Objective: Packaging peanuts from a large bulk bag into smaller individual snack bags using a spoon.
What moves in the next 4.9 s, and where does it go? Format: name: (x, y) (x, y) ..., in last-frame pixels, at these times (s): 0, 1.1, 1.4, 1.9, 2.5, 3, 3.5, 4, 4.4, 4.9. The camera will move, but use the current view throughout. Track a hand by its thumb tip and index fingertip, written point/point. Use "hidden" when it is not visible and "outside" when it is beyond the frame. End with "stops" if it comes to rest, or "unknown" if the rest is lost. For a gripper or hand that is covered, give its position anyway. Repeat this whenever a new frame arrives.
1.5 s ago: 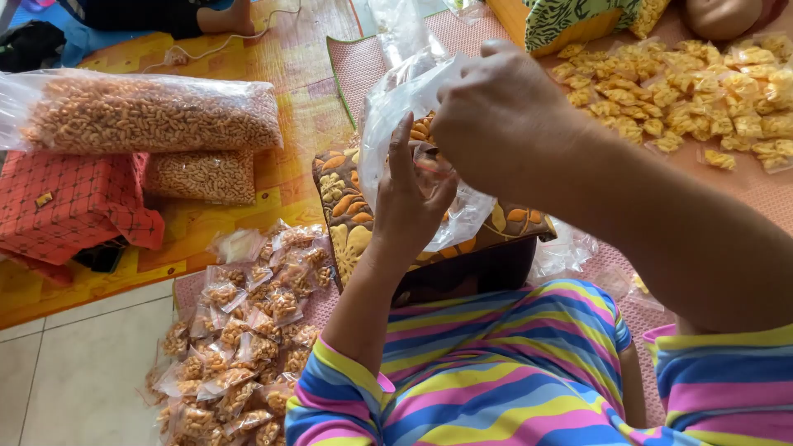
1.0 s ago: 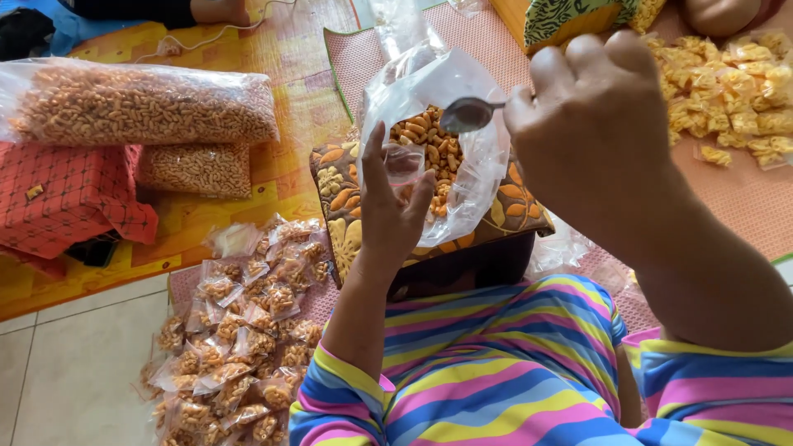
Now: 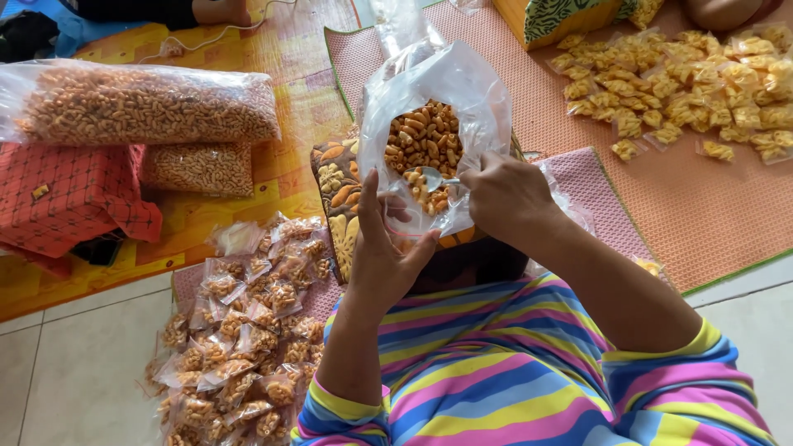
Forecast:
metal spoon: (444, 181) (447, 144) (434, 162) (438, 169) (441, 178) (451, 175) (412, 188) (422, 189) (433, 177) (404, 180)
small clear snack bag: (403, 221) (388, 213) (386, 218) (379, 220) (393, 213) (416, 212) (410, 202) (417, 202) (415, 202) (413, 212)
left hand: (435, 233)/(369, 173) (423, 217)/(351, 161) (422, 217)/(348, 161) (414, 214)/(343, 163) (426, 218)/(352, 160) (439, 220)/(378, 157) (444, 199)/(374, 147) (443, 191)/(374, 146) (447, 191)/(365, 151) (462, 201)/(348, 176)
right hand: (479, 189)/(478, 188) (487, 141)/(494, 140) (456, 166)/(462, 166) (446, 188)/(452, 186) (478, 183)/(477, 193) (507, 142)/(481, 159) (448, 190)/(447, 181) (464, 180)/(470, 179) (480, 161)/(486, 153) (444, 192)/(448, 193)

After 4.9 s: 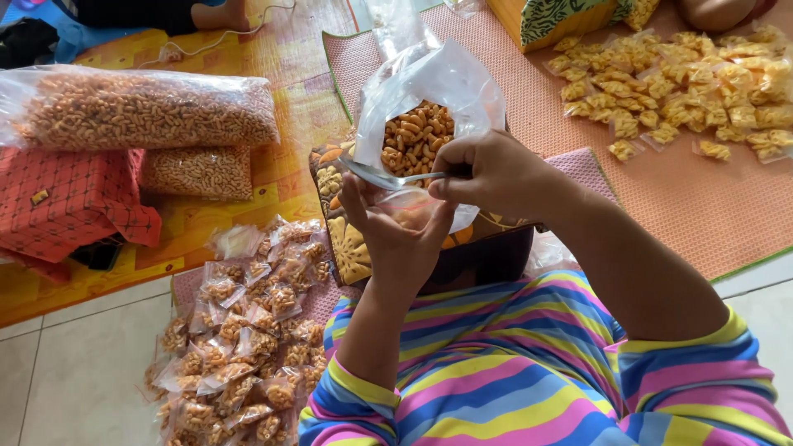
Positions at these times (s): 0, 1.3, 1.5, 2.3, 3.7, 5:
metal spoon: (399, 181) (442, 162) (426, 180) (449, 179) (451, 188) (426, 177)
small clear snack bag: (408, 212) (368, 227) (372, 237) (395, 255) (423, 260) (394, 251)
left hand: (456, 201)/(343, 177) (373, 244)/(391, 225) (396, 247)/(384, 218) (435, 267)/(402, 235) (415, 268)/(427, 239) (417, 269)/(388, 219)
right hand: (439, 192)/(442, 193) (473, 157)/(479, 160) (451, 178)/(455, 180) (487, 175)/(485, 184) (487, 210)/(481, 171) (453, 187)/(455, 182)

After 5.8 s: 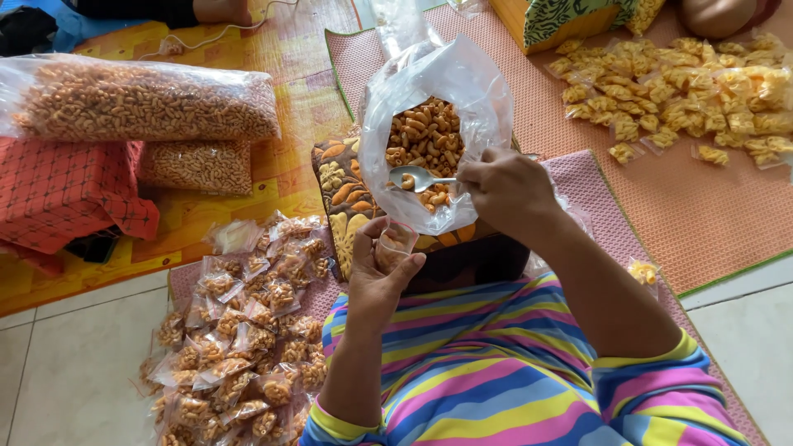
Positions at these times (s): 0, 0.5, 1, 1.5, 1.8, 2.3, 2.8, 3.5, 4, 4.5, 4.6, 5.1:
metal spoon: (432, 181) (436, 209) (431, 187) (446, 183) (453, 186) (432, 226) (421, 241) (470, 215) (468, 248) (488, 247) (476, 260) (493, 246)
small clear snack bag: (394, 248) (397, 246) (398, 246) (398, 249) (400, 249) (401, 252) (414, 263) (423, 282) (427, 277) (432, 278) stops
left hand: (427, 256)/(391, 218) (434, 254)/(391, 213) (433, 256)/(392, 215) (434, 260)/(393, 218) (437, 259)/(395, 219) (428, 263)/(391, 220) (419, 277)/(425, 238) (410, 256)/(412, 263) (417, 263)/(414, 265) (421, 267)/(417, 272) (425, 269)/(421, 274) (429, 271)/(426, 272)
right hand: (471, 181)/(465, 184) (484, 200)/(489, 208) (456, 183)/(459, 186) (489, 194)/(487, 193) (503, 186)/(504, 190) (484, 244)/(468, 215) (440, 271)/(434, 244) (448, 253)/(448, 249) (450, 258)/(457, 262) (454, 271)/(451, 260) (447, 263)/(450, 267) (453, 270)/(452, 266)

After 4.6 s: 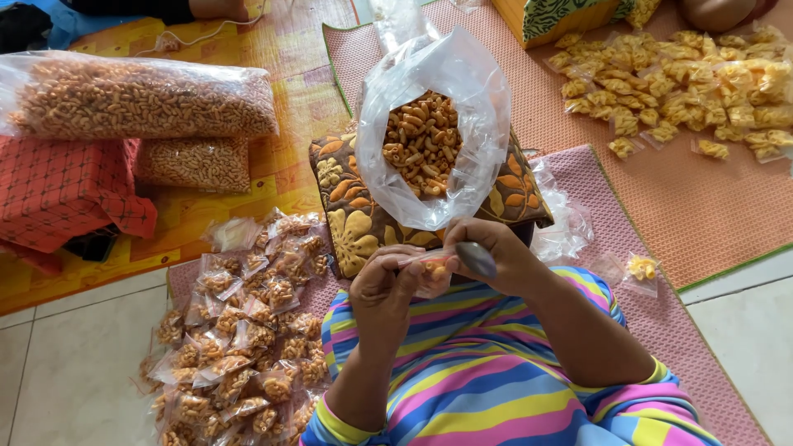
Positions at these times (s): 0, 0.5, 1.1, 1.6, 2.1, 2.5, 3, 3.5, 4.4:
metal spoon: (473, 256) (490, 242) (481, 273) (471, 276) (464, 285) (459, 297) (605, 196) (602, 192) (596, 185)
small clear snack bag: (430, 273) (431, 272) (434, 275) (437, 275) (439, 277) (440, 273) (349, 267) (306, 289) (318, 301)
left hand: (422, 266)/(419, 271) (426, 267)/(423, 268) (433, 265)/(429, 268) (437, 267)/(437, 267) (432, 267)/(433, 277) (421, 265)/(428, 274) (320, 264)/(325, 262) (303, 294)/(299, 294) (477, 291)/(468, 263)
right hand: (445, 259)/(448, 264) (450, 267)/(450, 263) (439, 274)/(443, 267) (440, 265)/(448, 266) (436, 266)/(443, 268) (438, 266)/(447, 268) (559, 192)/(547, 218) (532, 244)/(536, 249) (578, 239)/(573, 235)

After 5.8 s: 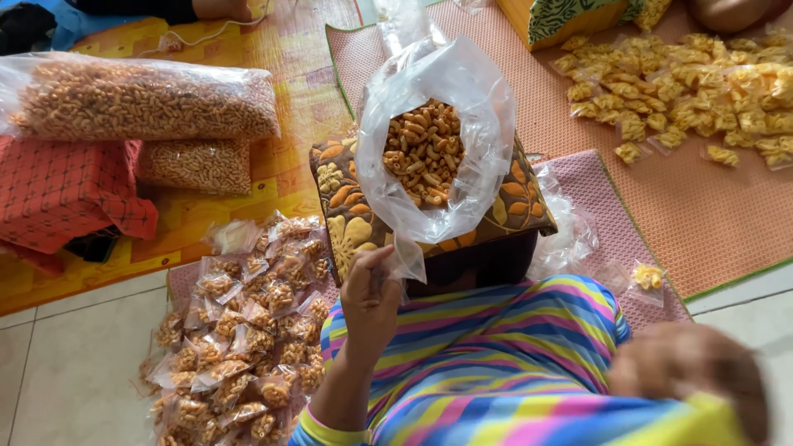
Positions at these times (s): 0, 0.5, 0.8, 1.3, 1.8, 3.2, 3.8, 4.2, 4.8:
metal spoon: hidden hidden hidden (618, 248) (471, 217) (461, 226) (444, 197) (434, 181) (447, 238)
small clear snack bag: (408, 259) (420, 264) (409, 260) (417, 267) (445, 282) (443, 283) (406, 280) (404, 271) (415, 272)
left hand: (396, 283)/(393, 254) (409, 278)/(406, 246) (402, 279)/(395, 244) (414, 289)/(407, 253) (439, 318)/(432, 278) (457, 299)/(436, 277) (429, 290)/(384, 258) (434, 278)/(376, 240) (440, 277)/(385, 240)

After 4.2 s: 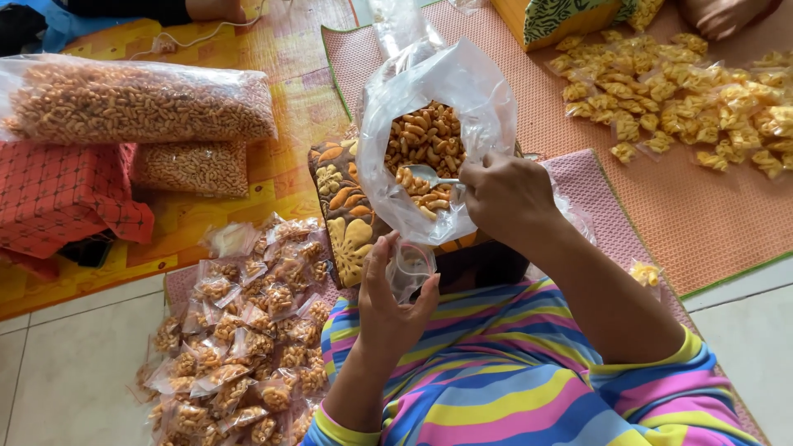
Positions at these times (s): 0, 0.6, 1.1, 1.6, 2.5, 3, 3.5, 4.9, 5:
metal spoon: (439, 180) (453, 236) (449, 185) (440, 191) (439, 241) (449, 185) hidden (415, 251) (420, 249)
left hand: (439, 276)/(383, 237) (444, 275)/(392, 237) (425, 273)/(368, 241) (428, 277)/(366, 241) (439, 273)/(385, 240) (429, 270)/(377, 241) (429, 271)/(377, 238) (435, 275)/(387, 239) (434, 282)/(386, 244)
right hand: (471, 185)/(472, 184) (495, 218)/(513, 222) (486, 183)/(494, 192) (469, 197)/(472, 200) (472, 224)/(482, 230) (487, 187)/(492, 195) (460, 190)/(467, 198) (452, 252)/(455, 252) (461, 249)/(468, 252)

